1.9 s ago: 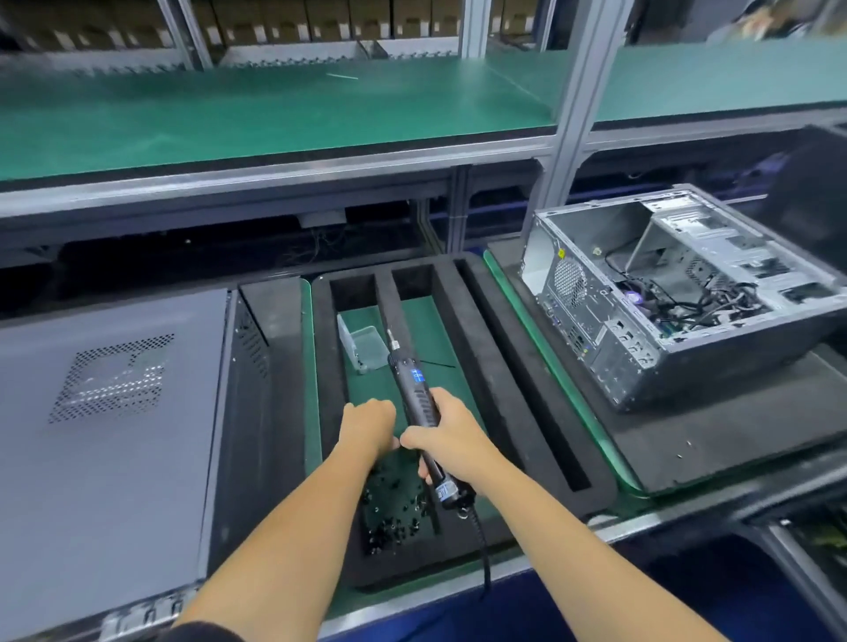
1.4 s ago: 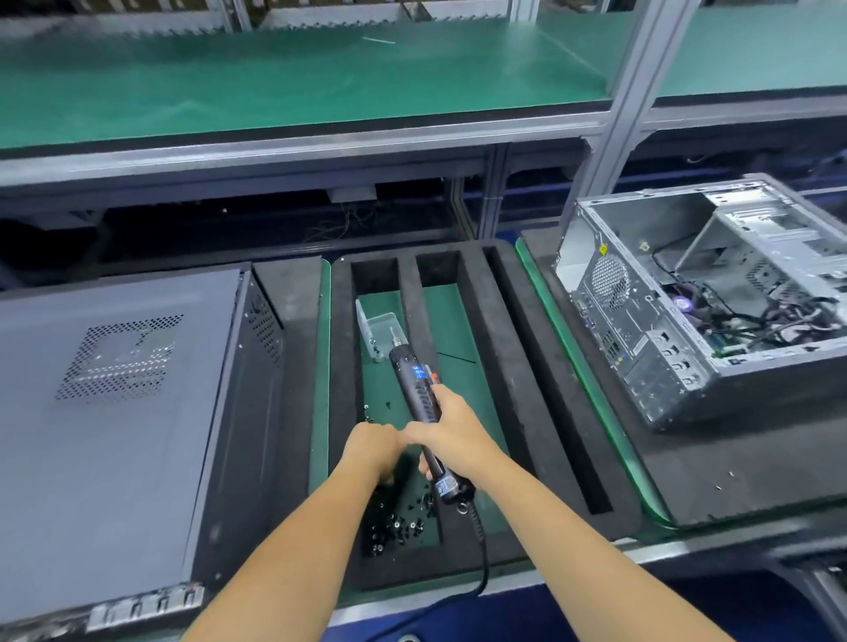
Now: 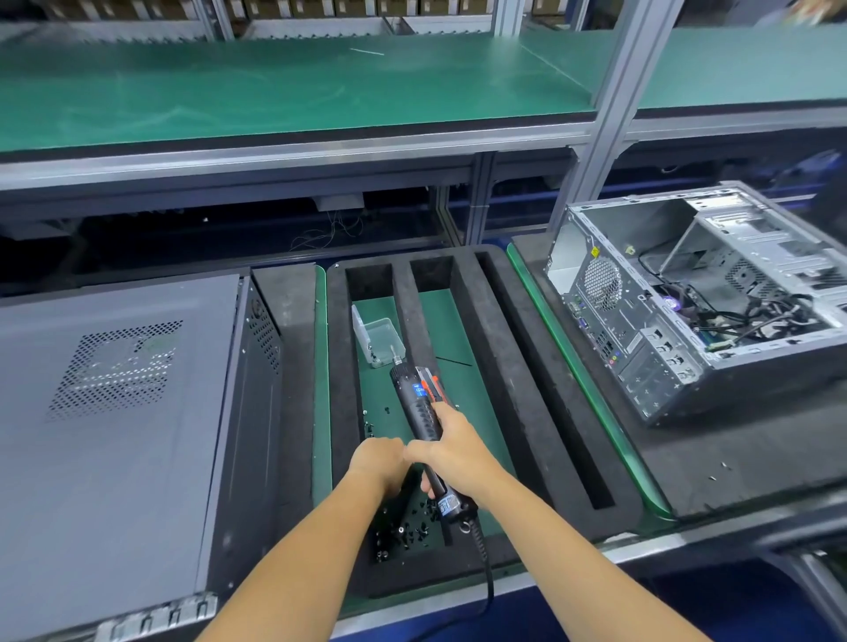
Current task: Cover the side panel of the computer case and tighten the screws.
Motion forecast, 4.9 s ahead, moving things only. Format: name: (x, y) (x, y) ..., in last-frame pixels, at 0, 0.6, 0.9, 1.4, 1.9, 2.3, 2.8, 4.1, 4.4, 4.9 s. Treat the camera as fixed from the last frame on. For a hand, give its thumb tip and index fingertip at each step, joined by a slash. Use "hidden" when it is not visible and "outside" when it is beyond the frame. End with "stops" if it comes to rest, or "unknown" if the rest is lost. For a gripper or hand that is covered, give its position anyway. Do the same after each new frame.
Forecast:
black electric screwdriver: (427, 433) (431, 436) (431, 435) (418, 421) (361, 511) outside outside outside outside outside
small black screw: hidden hidden hidden (385, 316) (323, 338) (157, 438) outside outside outside outside
left hand: (389, 459)/(392, 456) (386, 457)/(397, 453) (385, 451)/(396, 452) (384, 318)/(387, 313) (324, 332)/(329, 342) (163, 424)/(164, 445) outside outside outside outside
right hand: (406, 450)/(415, 428) (410, 454)/(419, 427) (412, 454)/(418, 426) (391, 439)/(400, 390) (328, 534)/(349, 495) outside outside outside outside outside

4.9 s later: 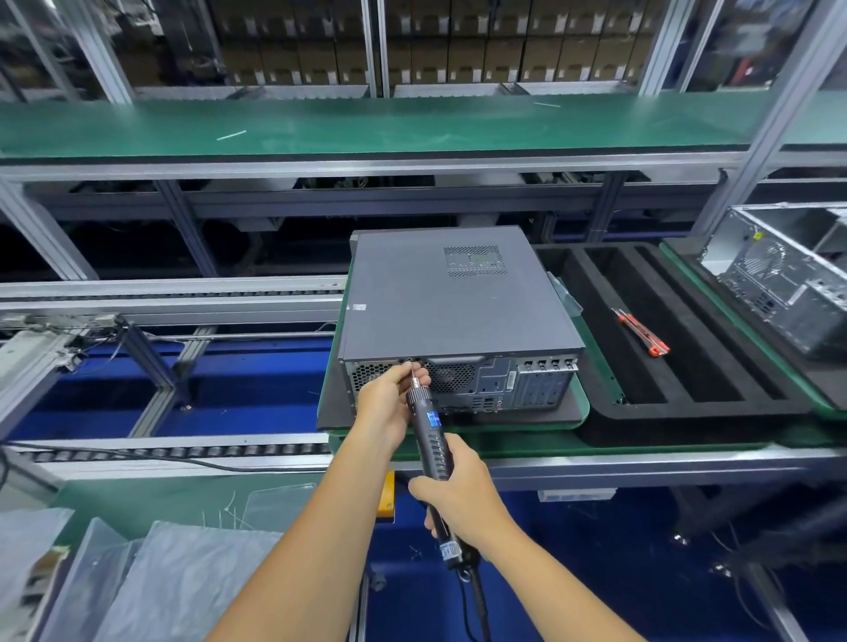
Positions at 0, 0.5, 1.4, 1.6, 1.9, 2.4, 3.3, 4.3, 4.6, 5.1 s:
black electric screwdriver: (435, 465) (436, 465) (428, 461) (429, 460) (431, 458) (438, 457) (440, 462) (522, 384) (620, 335) (678, 334)
left hand: (411, 365)/(420, 366) (412, 363)/(420, 365) (413, 362)/(419, 364) (413, 362)/(419, 363) (411, 361)/(419, 363) (413, 362)/(419, 363) (411, 370)/(413, 368) (459, 311)/(463, 307) (571, 307)/(574, 311) (626, 337)/(630, 342)
right hand: (412, 484)/(419, 451) (411, 484)/(420, 452) (401, 477)/(417, 456) (400, 473)/(416, 453) (399, 469)/(412, 446) (404, 472)/(421, 448) (408, 478)/(426, 454) (494, 393)/(504, 375) (594, 339)/(604, 332) (662, 339)/(662, 332)

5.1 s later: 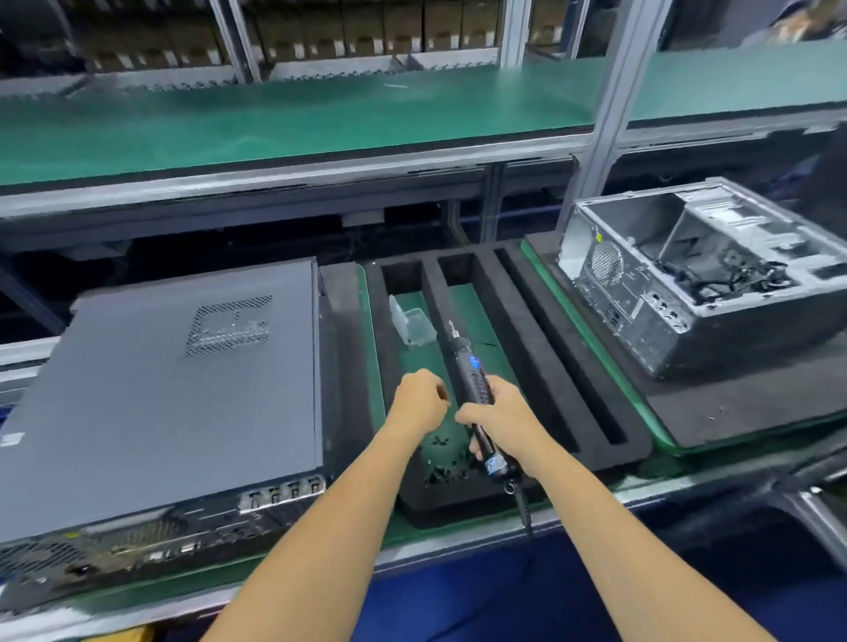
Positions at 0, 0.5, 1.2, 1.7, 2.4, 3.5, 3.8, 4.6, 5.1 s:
black electric screwdriver: (479, 402) (465, 379) (458, 373) (471, 354) (418, 383) outside outside outside outside
small black screw: hidden hidden hidden (425, 300) (364, 277) (7, 462) (10, 505) (46, 560) (50, 553)
left hand: (438, 398)/(444, 403) (441, 409)/(444, 410) (436, 431)/(439, 429) (427, 303)/(422, 301) (368, 278)/(365, 280) (5, 453)/(2, 464) (2, 493)/(7, 514) (41, 563)/(53, 557) (45, 552)/(61, 548)
right hand: (457, 414)/(466, 397) (450, 391)/(456, 379) (446, 387)/(453, 373) (452, 366)/(454, 348) (396, 412)/(407, 383) outside outside outside outside

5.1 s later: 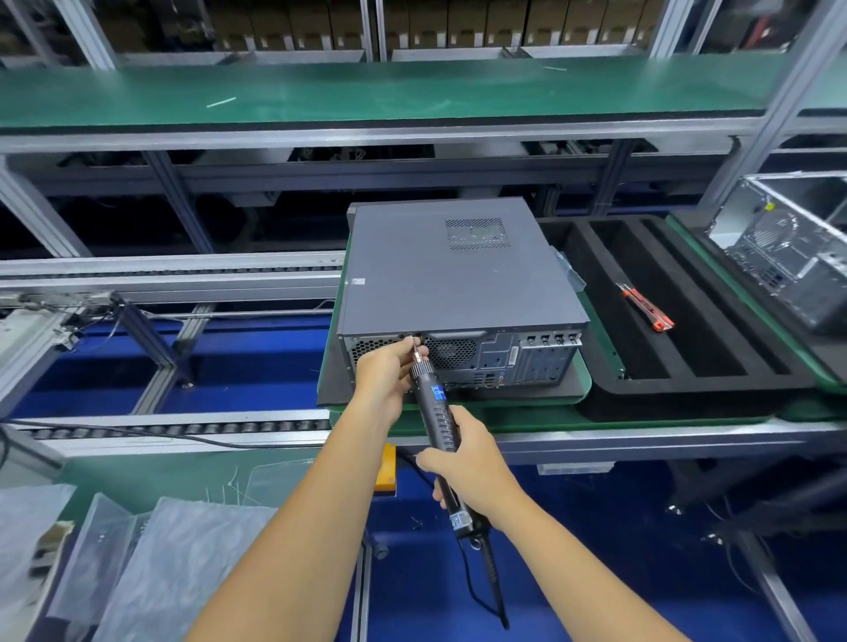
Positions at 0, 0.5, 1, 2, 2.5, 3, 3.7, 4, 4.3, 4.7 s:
right hand: (418, 455)/(426, 424) (415, 453)/(424, 420) (415, 453)/(424, 424) (397, 445)/(412, 421) (398, 442)/(416, 419) (409, 446)/(422, 420) (395, 440)/(407, 425) (401, 441)/(414, 426) (404, 442)/(419, 424) (406, 444)/(425, 426)

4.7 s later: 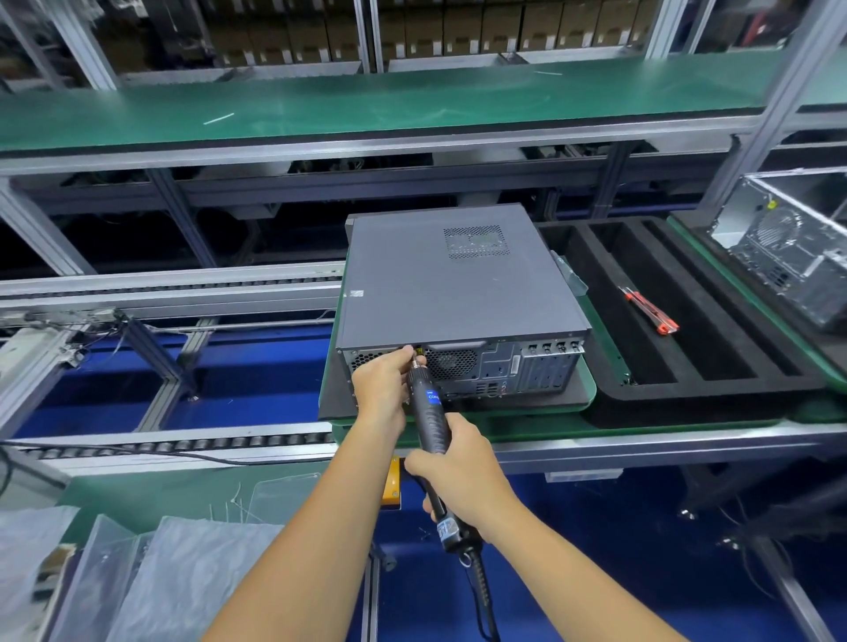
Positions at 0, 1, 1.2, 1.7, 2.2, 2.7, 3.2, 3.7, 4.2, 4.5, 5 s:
black electric screwdriver: (435, 447) (435, 455) (433, 452) (428, 447) (426, 445) (432, 447) (434, 448) (437, 455) (452, 468) (478, 454) (489, 451)
left hand: (412, 351)/(416, 353) (411, 350)/(411, 354) (409, 351)/(411, 353) (411, 351)/(416, 352) (409, 352)/(416, 352) (407, 354)/(412, 353) (412, 346)/(416, 352) (412, 357)/(413, 357) (380, 371)/(390, 377) (413, 378)/(424, 374) (422, 355)/(420, 343)
right hand: (407, 461)/(426, 441) (407, 469)/(414, 439) (405, 466)/(413, 438) (396, 459)/(407, 441) (395, 455)/(405, 438) (400, 455)/(409, 439) (403, 458)/(414, 439) (406, 469)/(416, 443) (425, 488)/(432, 458) (448, 464)/(456, 443) (459, 462)/(466, 439)

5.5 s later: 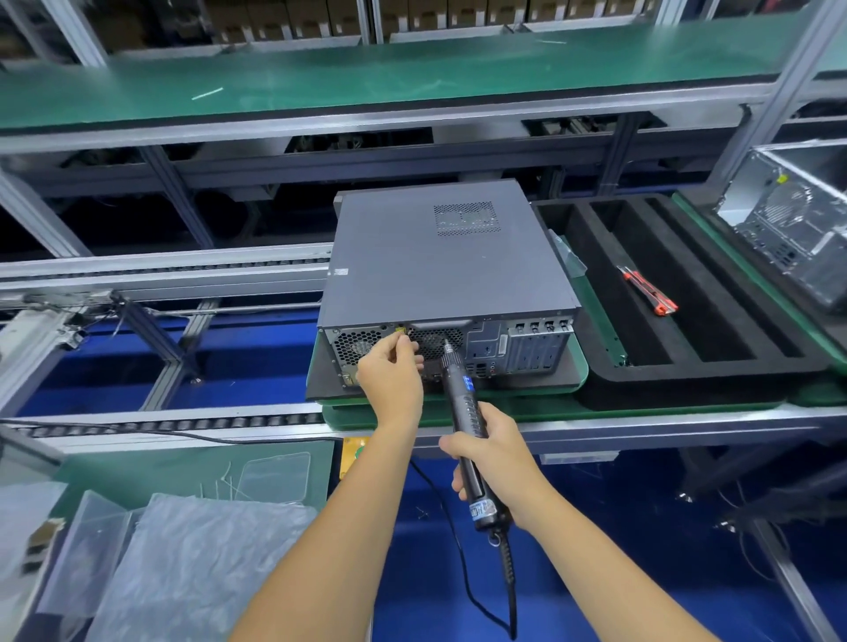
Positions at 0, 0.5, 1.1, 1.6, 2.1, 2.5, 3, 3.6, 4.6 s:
black electric screwdriver: (470, 430) (449, 442) (533, 312) (568, 295) (563, 291) (566, 289) (583, 284) (594, 292) (595, 304)
left hand: (399, 338)/(416, 335) (388, 322)/(395, 338) (326, 308)/(334, 311) (330, 306)/(327, 295) (329, 305)/(332, 298) (319, 300)/(328, 300) (365, 287)/(379, 306) (435, 344)/(442, 299) (457, 320)/(454, 279)
right hand: (440, 441)/(448, 419) (423, 459)/(426, 425) (500, 321)/(521, 305) (531, 306)/(566, 280) (528, 311)/(562, 266) (529, 311)/(572, 277) (559, 297)/(584, 286) (564, 294)/(577, 290) (563, 309)/(581, 298)

